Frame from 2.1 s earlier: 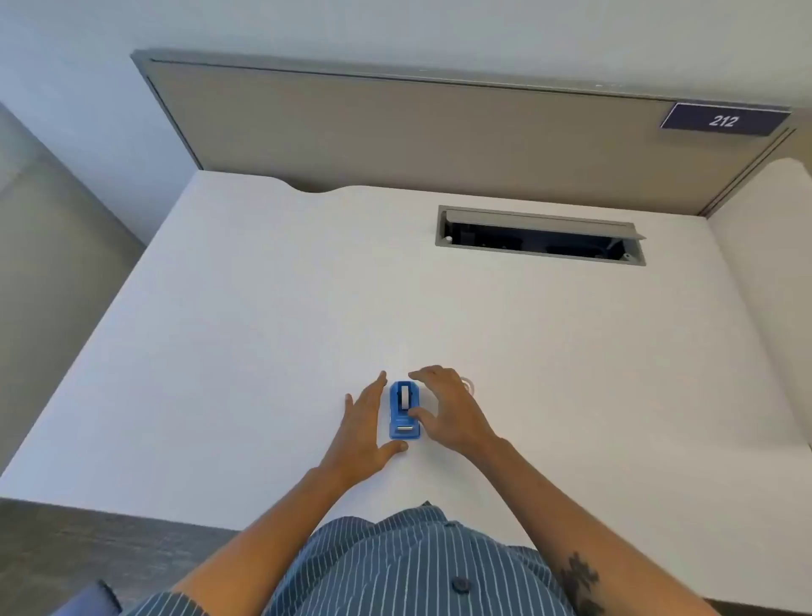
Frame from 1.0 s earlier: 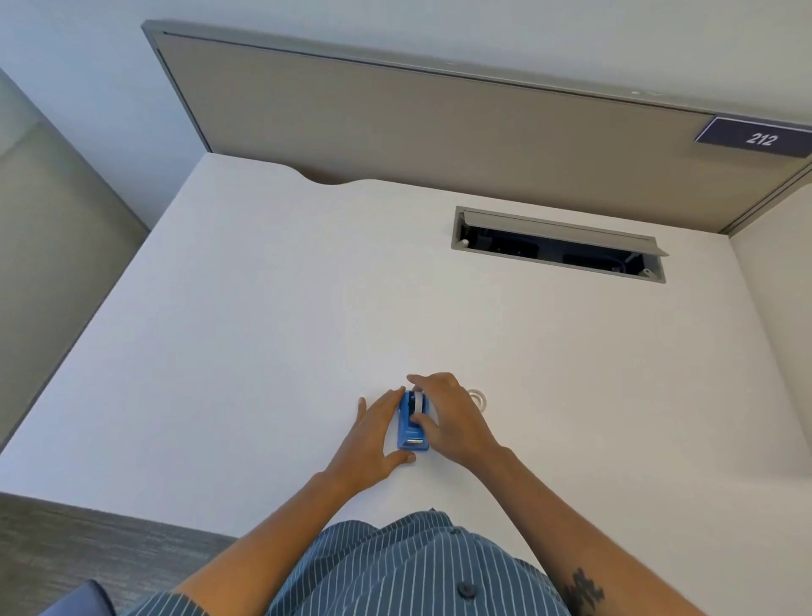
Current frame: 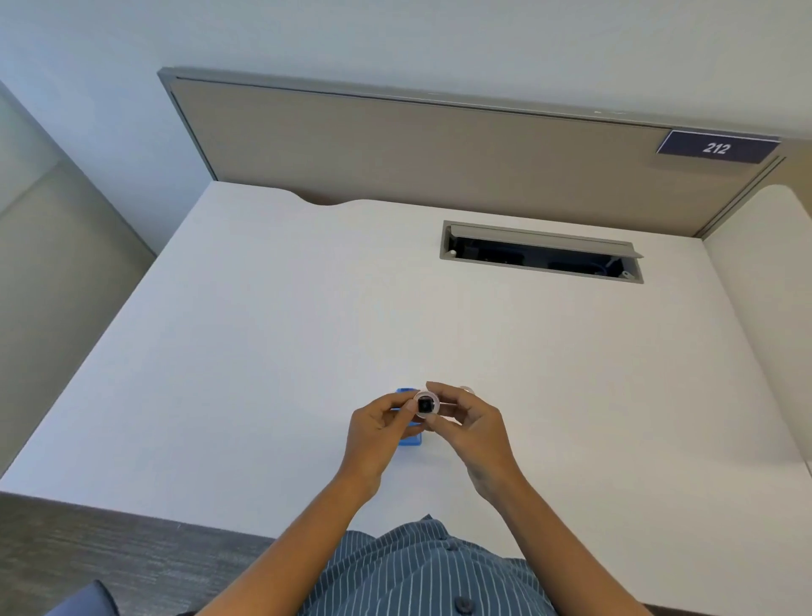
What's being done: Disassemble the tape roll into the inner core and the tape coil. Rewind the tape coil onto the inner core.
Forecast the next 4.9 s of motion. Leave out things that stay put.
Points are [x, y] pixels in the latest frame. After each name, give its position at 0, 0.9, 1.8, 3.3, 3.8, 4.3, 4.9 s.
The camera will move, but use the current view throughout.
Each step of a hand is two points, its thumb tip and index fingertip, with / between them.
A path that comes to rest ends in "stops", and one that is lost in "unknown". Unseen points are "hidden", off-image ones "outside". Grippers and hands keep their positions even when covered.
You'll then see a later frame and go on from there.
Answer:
thin white tape roll: [426, 404] [452, 403] [452, 407] [444, 364] stops
black plastic inner core: [426, 405] [449, 404] [455, 407] [483, 410] [488, 410] [492, 410] [499, 407]
left hand: [413, 404]/[418, 395] [434, 399]/[446, 396] [439, 398]/[448, 396] [430, 358]/[435, 360] [435, 361]/[436, 364] [453, 406]/[476, 376] [476, 393]/[472, 371]
right hand: [427, 414]/[430, 387] [457, 401]/[449, 392] [465, 394]/[447, 399] [480, 409]/[488, 392] [485, 412]/[494, 396] [488, 412]/[495, 400] [497, 407]/[504, 395]

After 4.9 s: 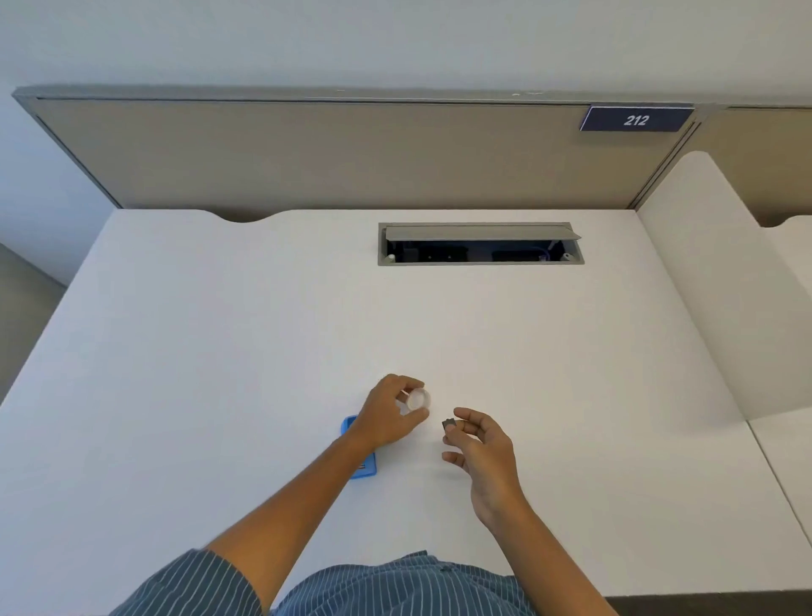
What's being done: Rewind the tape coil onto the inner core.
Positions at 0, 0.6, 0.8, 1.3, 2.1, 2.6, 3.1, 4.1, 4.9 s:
black plastic inner core: [449, 425] [442, 410] [438, 412] [430, 417] [432, 420] [429, 425] [429, 422] [430, 417] [402, 419]
thicker whitish tape roll: [417, 400] [421, 422] [420, 420] [421, 427] [422, 432] [422, 435] [424, 435] [432, 421] [398, 426]
left hand: [427, 411]/[421, 387] [422, 403]/[426, 408] [418, 399]/[425, 410] [419, 396]/[427, 411] [426, 403]/[426, 419] [424, 406]/[427, 422] [426, 404]/[429, 425] [419, 412]/[428, 418] [395, 424]/[399, 413]
right hand: [447, 426]/[453, 412] [445, 415]/[444, 401] [443, 417]/[441, 402] [434, 419]/[434, 405] [435, 426]/[433, 406] [436, 429]/[430, 410] [432, 427]/[433, 410] [424, 423]/[433, 405] [398, 430]/[406, 416]

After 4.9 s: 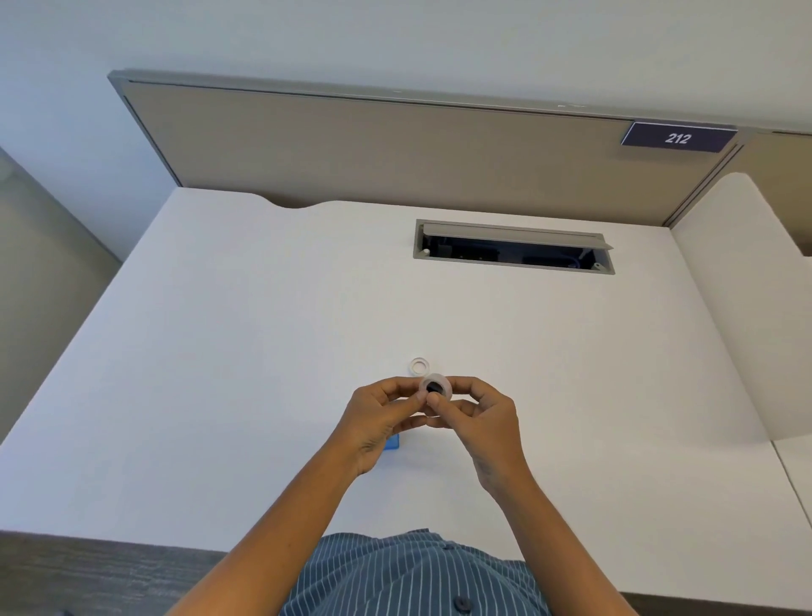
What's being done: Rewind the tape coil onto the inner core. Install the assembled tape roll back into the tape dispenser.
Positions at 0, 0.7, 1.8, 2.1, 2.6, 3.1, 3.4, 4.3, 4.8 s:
black plastic inner core: [434, 389] [397, 386] [381, 401] [380, 402] [380, 403] stops
thicker whitish tape roll: [435, 387] [399, 386] [385, 399] [384, 400] [384, 403] [387, 406] [387, 404] stops
left hand: [428, 392]/[431, 384] [386, 389]/[389, 378] [348, 424]/[353, 401] [351, 426]/[355, 405] [367, 430]/[366, 405] [378, 423]/[372, 394] [385, 413]/[381, 391] stops
right hand: [431, 396]/[438, 386] [399, 391]/[403, 381] [379, 403]/[387, 408] [377, 407]/[384, 411] [376, 411]/[384, 409] [386, 415]/[393, 416] [386, 416]/[394, 411] [392, 406]/[386, 395] [395, 404]/[389, 401]

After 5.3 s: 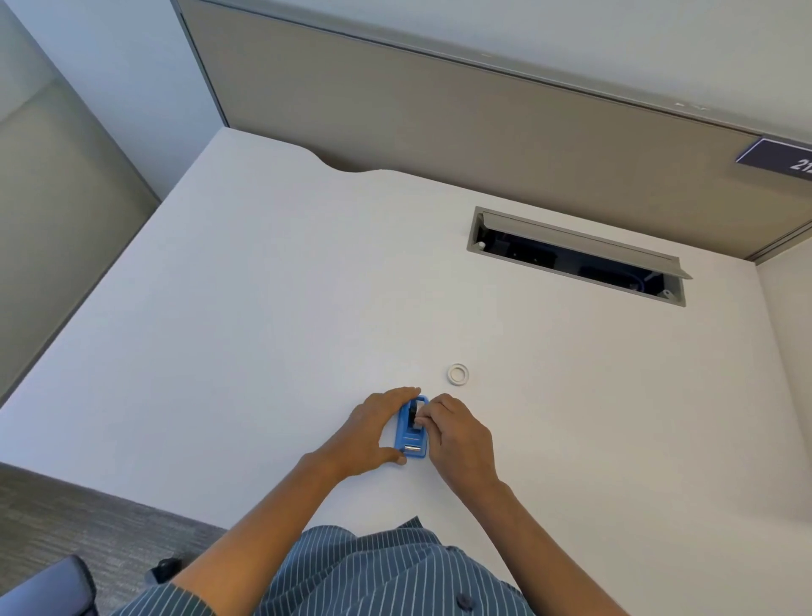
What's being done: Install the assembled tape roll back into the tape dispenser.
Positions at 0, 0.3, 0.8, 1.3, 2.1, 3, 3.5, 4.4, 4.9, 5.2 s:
right hand: [428, 419]/[426, 420] [427, 429]/[426, 431] [427, 439]/[423, 438] [429, 446]/[425, 446] [425, 470]/[422, 470] [420, 477]/[415, 470] [423, 468]/[416, 467] [420, 449]/[430, 470] [414, 456]/[434, 478] [403, 459]/[437, 475]

